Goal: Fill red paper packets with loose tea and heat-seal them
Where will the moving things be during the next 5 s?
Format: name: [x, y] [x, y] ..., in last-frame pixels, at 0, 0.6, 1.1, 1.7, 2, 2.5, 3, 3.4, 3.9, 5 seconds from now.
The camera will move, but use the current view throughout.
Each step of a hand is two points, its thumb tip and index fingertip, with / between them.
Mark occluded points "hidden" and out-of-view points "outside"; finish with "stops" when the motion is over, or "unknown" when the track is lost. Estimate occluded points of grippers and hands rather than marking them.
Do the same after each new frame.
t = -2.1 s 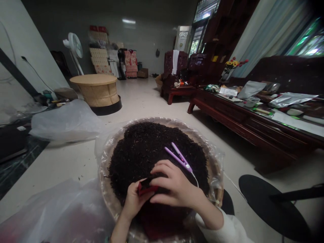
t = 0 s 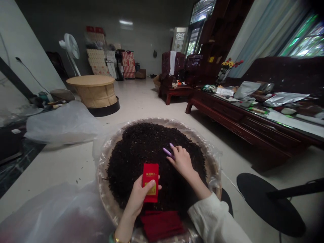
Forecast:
red paper packet with gold label: [150, 182] [153, 190] [152, 188] [146, 180] [151, 186] [151, 187] [150, 185] [150, 185] [151, 190] [151, 190]
purple heat-sealing iron: [172, 153] [172, 153] [172, 153] [172, 153] [172, 153] [172, 153] [172, 154] [167, 158] [152, 173] [155, 169]
left hand: [156, 179]/[154, 174] [160, 199]/[158, 187] [158, 196]/[155, 186] [154, 183]/[150, 177] [159, 193]/[155, 182] [157, 180]/[156, 176] [158, 182]/[155, 175] [157, 182]/[155, 176] [160, 185]/[157, 181] [154, 174]/[156, 171]
right hand: [169, 155]/[171, 146] [160, 182]/[152, 183] [158, 179]/[153, 180] [141, 171]/[143, 164] [140, 167]/[149, 168] [147, 160]/[152, 158] [170, 157]/[173, 151] [166, 163]/[163, 150] [154, 175]/[148, 169] [154, 172]/[148, 169]

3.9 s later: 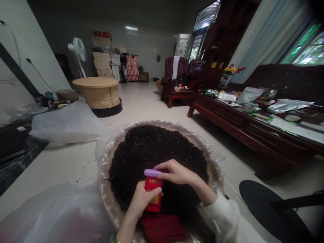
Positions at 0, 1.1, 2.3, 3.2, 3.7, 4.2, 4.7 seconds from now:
red paper packet with gold label: [153, 192] [154, 192] [155, 194] [154, 193] [156, 200] [115, 194] hidden
purple heat-sealing iron: [158, 174] [160, 171] [160, 172] [166, 158] [176, 164] stops
left hand: [162, 187]/[159, 184] [157, 176]/[158, 174] [152, 169]/[156, 168] [144, 169]/[159, 176] [147, 171]/[163, 184] [146, 173]/[157, 175] [153, 216]/[155, 217]
right hand: [157, 177]/[150, 171] [156, 174]/[151, 171] [157, 174]/[152, 170] [162, 161]/[160, 155] [150, 173]/[158, 180] [138, 160]/[138, 165] [156, 162]/[157, 164]

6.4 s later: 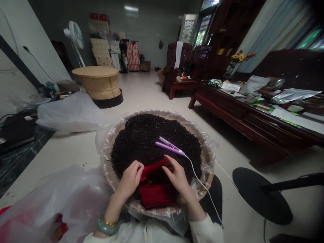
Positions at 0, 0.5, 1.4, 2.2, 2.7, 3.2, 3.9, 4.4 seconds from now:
red paper packet with gold label: [153, 169] [152, 163] [147, 180] [145, 170] [148, 164] [135, 162] [131, 164] [131, 173]
left hand: [143, 167]/[144, 172] [141, 162]/[143, 159] [148, 169]/[152, 164] [145, 165]/[146, 169] [147, 168]/[148, 154] [137, 165]/[134, 153] [134, 163]/[130, 155] [127, 167]/[131, 167]
right hand: [163, 167]/[161, 157] [163, 173]/[157, 171] [150, 166]/[150, 166] [146, 175]/[148, 178] [145, 156]/[147, 169] [147, 144]/[138, 152] [130, 156]/[129, 144] [140, 159]/[138, 147]

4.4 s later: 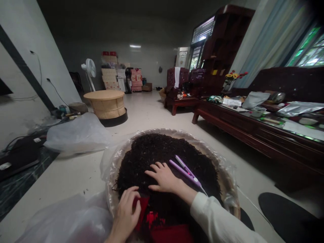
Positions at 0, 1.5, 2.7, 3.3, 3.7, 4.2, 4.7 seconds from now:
red paper packet with gold label: [141, 207] [157, 170] [159, 174] [157, 175] [157, 184] [151, 198] [152, 197]
left hand: [137, 199]/[141, 199] [158, 160]/[158, 163] [157, 167]/[156, 169] [162, 183]/[160, 171] [163, 190]/[157, 177] [159, 203]/[157, 195] [159, 200]/[157, 192]
right hand: [150, 187]/[147, 171] [173, 135]/[165, 137] [159, 172]/[158, 170] [162, 176]/[157, 174] [163, 171]/[155, 174] [153, 163]/[147, 159] [156, 169]/[150, 167]

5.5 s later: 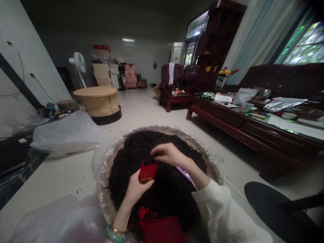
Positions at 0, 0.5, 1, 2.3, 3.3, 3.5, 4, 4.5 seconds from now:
red paper packet with gold label: [148, 173] [148, 169] [152, 173] [149, 181] [151, 179] [152, 180] [154, 184] [155, 188]
left hand: [153, 180]/[151, 172] [154, 177]/[150, 167] [157, 183]/[154, 172] [156, 191]/[154, 181] [158, 187]/[156, 174] [159, 186]/[156, 174] [161, 187]/[157, 180] [156, 173]/[159, 173]
right hand: [155, 159]/[149, 155] [146, 167]/[151, 167] [152, 162]/[154, 166] [157, 167]/[155, 165] [150, 172]/[157, 176] [151, 169]/[153, 173] [140, 170]/[149, 169] [142, 166]/[150, 166]

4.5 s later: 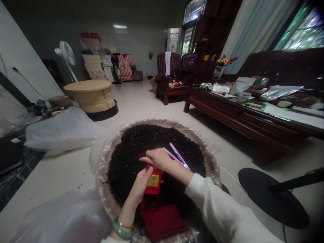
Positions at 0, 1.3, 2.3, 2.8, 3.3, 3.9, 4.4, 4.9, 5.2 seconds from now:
red paper packet with gold label: [153, 180] [151, 177] [153, 179] [154, 183] [155, 184] [155, 187] [159, 188] [159, 184] [159, 185]
purple heat-sealing iron: [178, 157] [170, 151] [160, 161] [156, 165] [157, 164] [157, 165] [169, 166] stops
left hand: [154, 167]/[157, 166] [158, 170]/[156, 166] [161, 173]/[157, 167] [162, 174]/[158, 170] [163, 175]/[159, 171] [150, 162]/[153, 162] [153, 164]/[156, 163] [169, 192]/[164, 183] [170, 194]/[165, 187]
right hand: [140, 160]/[148, 160] [167, 154]/[173, 147] [162, 167]/[155, 156] [158, 167]/[151, 163] [158, 166]/[152, 163] [154, 165]/[154, 165] [149, 159]/[155, 164] [152, 156]/[157, 163] [152, 156]/[157, 163]

